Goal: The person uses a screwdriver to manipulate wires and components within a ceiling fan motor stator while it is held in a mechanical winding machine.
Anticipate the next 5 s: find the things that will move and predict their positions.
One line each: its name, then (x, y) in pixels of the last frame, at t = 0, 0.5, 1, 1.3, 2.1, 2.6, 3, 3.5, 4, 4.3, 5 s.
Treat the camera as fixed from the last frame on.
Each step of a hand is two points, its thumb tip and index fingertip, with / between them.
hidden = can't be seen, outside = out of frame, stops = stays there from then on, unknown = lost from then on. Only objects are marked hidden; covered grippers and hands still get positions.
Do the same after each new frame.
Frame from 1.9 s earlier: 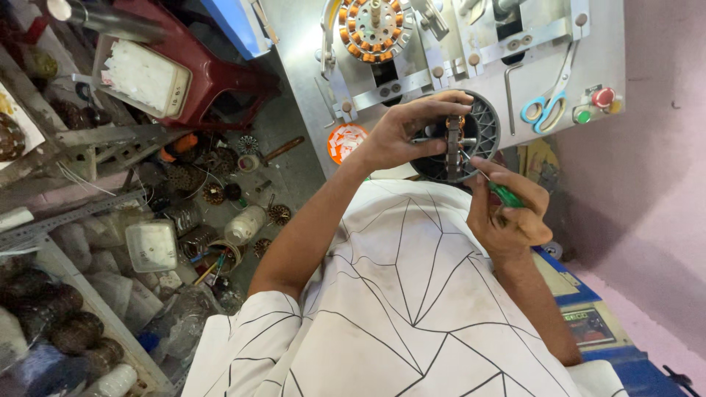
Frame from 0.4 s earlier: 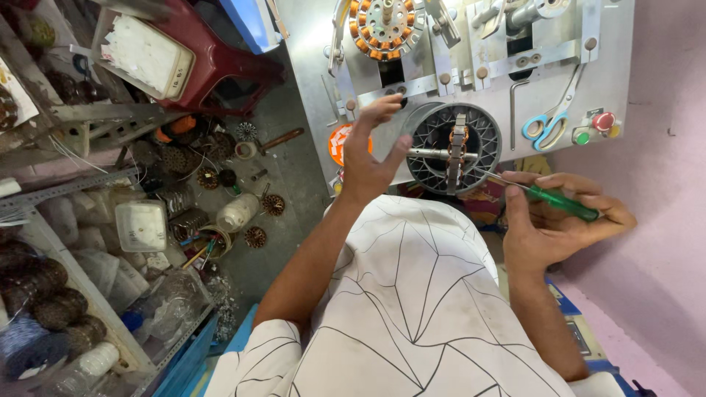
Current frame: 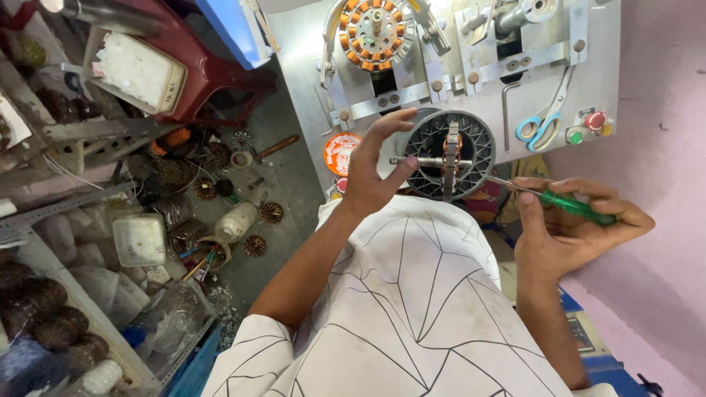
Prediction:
green-handled screwdriver: (549, 198) (532, 193) (526, 168) (505, 176) (505, 203) (605, 205) (548, 205) (549, 222) (508, 231) (503, 225) (508, 214)
fan stator with steel shaft: (451, 162) (459, 175) (457, 176) (456, 179) (459, 175) (464, 166) (464, 166) (464, 166) (464, 166) (464, 166) (466, 174)
small white insulation piece: hidden hidden hidden hidden hidden hidden hidden hidden (468, 204) (471, 210) (481, 182)
left hand: (413, 159)/(408, 127) (442, 180)/(464, 148) (450, 179)/(468, 154) (450, 179)/(468, 152) (453, 184)/(470, 149) (369, 161)/(366, 154) (357, 166)/(350, 160) (365, 154)/(357, 152) (460, 209)/(458, 196) (464, 212)/(464, 201) (464, 185)/(481, 153)
right hand: (529, 188)/(591, 211) (508, 184)/(578, 194) (499, 167)/(558, 159) (488, 179)/(524, 167) (484, 192)/(523, 205) (566, 198)/(635, 203) (529, 209)/(586, 205) (539, 206)/(559, 190) (471, 213)/(477, 202) (476, 209)/(482, 202) (484, 188)/(495, 181)

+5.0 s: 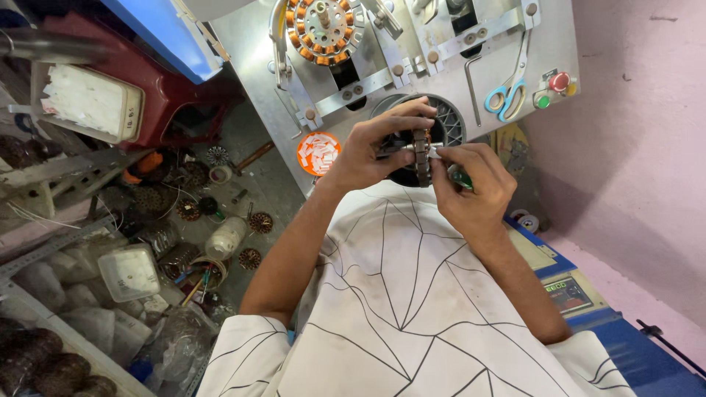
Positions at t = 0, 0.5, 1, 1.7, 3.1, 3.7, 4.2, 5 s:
green-handled screwdriver: (463, 179) (451, 179) (472, 141) (498, 140) (489, 140) (476, 109) (567, 161) (499, 178)
left hand: (417, 158)/(428, 124) (418, 152)/(431, 126) (416, 163)/(427, 130) (429, 195)/(424, 106) (418, 150)/(432, 124) (417, 151)/(427, 125) (337, 148)/(331, 143) (326, 148)/(320, 143)
right hand: (438, 158)/(445, 149) (433, 159)/(436, 150) (441, 158)/(443, 144) (505, 129)/(531, 107) (458, 143)/(514, 120) (456, 124)/(491, 88) (540, 149)/(604, 159) (488, 165)/(516, 152)

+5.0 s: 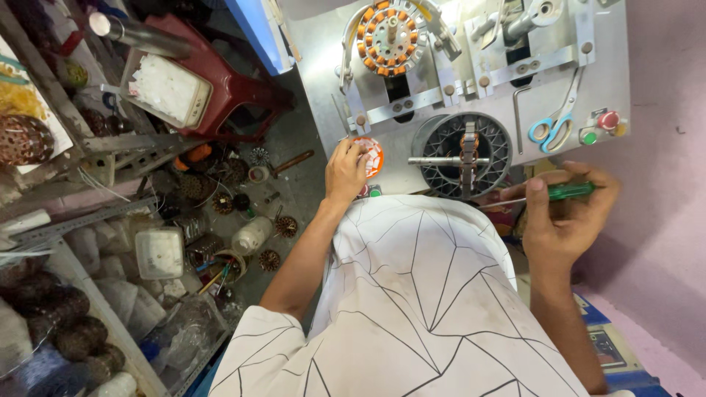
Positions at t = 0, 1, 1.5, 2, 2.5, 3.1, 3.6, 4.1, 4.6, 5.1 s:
green-handled screwdriver: (543, 195) (515, 198) (509, 199) (500, 202) (493, 189) (517, 166) (512, 172) (556, 174) (500, 210) (493, 212)
left hand: (369, 156)/(364, 150) (475, 191)/(470, 159) (477, 200)/(487, 129) (461, 179)/(474, 152) (462, 172)/(476, 151) (461, 179)/(479, 149) (461, 179)/(473, 150) (478, 205)/(483, 130) (464, 174)/(485, 139) (464, 176)/(481, 149)
right hand: (533, 182)/(563, 172) (490, 180)/(501, 169) (482, 178)/(490, 171) (476, 180)/(485, 177) (477, 181)/(479, 171) (484, 180)/(485, 166) (477, 174)/(487, 164) (568, 173)/(599, 163) (489, 201)/(522, 219) (482, 199)/(498, 221)

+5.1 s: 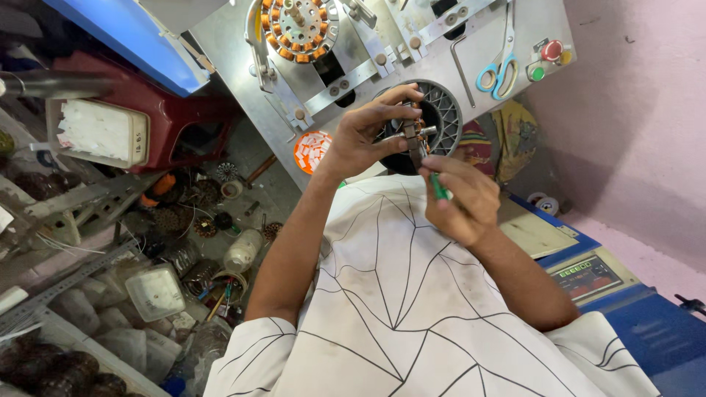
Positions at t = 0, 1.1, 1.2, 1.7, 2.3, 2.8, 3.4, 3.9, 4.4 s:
green-handled screwdriver: (437, 184) (462, 154) (461, 147) (461, 134) (464, 109) (470, 143) (532, 127) (494, 152) (491, 156)
fan stator with orange coils: (299, 24) (299, 24) (299, 24) (299, 24) (299, 24) (276, 23) stops
left hand: (408, 148)/(417, 116) (413, 156)/(422, 125) (414, 152)/(423, 126) (416, 146)/(424, 119) (410, 141)/(411, 106) (344, 29)/(252, 34) (334, 61)/(279, 49) (316, 157)/(308, 148) (310, 153)/(308, 145)
right hand: (427, 171)/(439, 195) (442, 152)/(476, 150) (444, 148)/(478, 134) (439, 128)/(478, 96) (442, 122)/(474, 85) (446, 140)/(500, 124) (504, 122)/(587, 103) (501, 129)/(519, 107) (492, 136)/(510, 115)

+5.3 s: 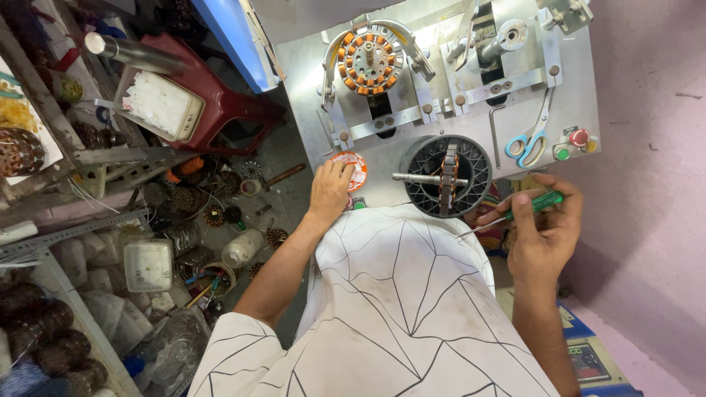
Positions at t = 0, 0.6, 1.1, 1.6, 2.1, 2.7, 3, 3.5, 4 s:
green-handled screwdriver: (514, 213) (490, 221) (464, 220) (480, 217) (488, 211) (487, 219) (482, 220) (497, 200) (500, 187)
small white insulation piece: hidden hidden (394, 176) (444, 199) (457, 194) (462, 190) (459, 190) (460, 191) hidden
left hand: (344, 182)/(352, 167) (344, 166)/(349, 159) (392, 184)/(388, 168) (437, 203)/(434, 194) (449, 198)/(445, 186) (448, 195)/(461, 166) (445, 189)/(463, 165) (448, 188)/(462, 168) (445, 198)/(460, 171)
right hand: (519, 195)/(537, 181) (497, 195)/(492, 179) (430, 210)/(438, 187) (450, 203)/(457, 194) (467, 197)/(476, 189) (465, 195)/(471, 190) stops

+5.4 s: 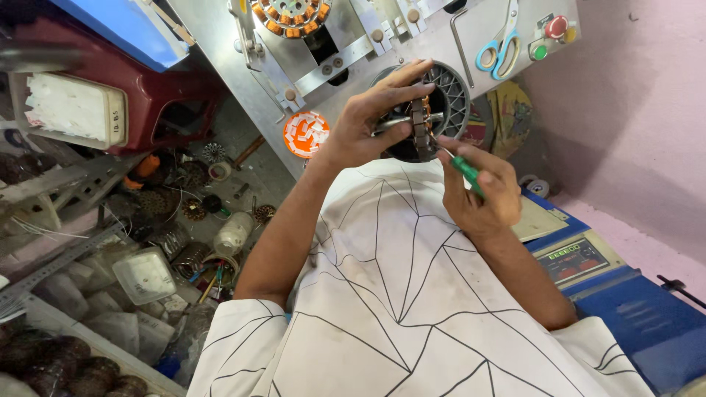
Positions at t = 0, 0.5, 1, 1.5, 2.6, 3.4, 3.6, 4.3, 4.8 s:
green-handled screwdriver: (462, 168) (465, 139) (453, 129) (496, 109) (493, 139) (473, 155) (448, 156) (453, 158) (464, 152)
small white insulation piece: hidden hidden hidden hidden hidden (334, 132) (399, 155) (422, 149) (429, 126)
left hand: (413, 130)/(429, 88) (416, 135)/(428, 100) (416, 135)/(426, 99) (418, 126)/(429, 101) (317, 139)/(309, 132) (336, 138)/(329, 132) (393, 159)/(386, 142) (413, 154)/(409, 141) (413, 133)/(424, 98)
right hand: (445, 155)/(489, 168) (447, 135)/(480, 135) (437, 130)/(460, 128) (464, 107)/(524, 93) (483, 116)/(504, 102) (448, 144)/(438, 131) (407, 162)/(411, 143) (427, 152)/(432, 143) (435, 134)/(439, 124)

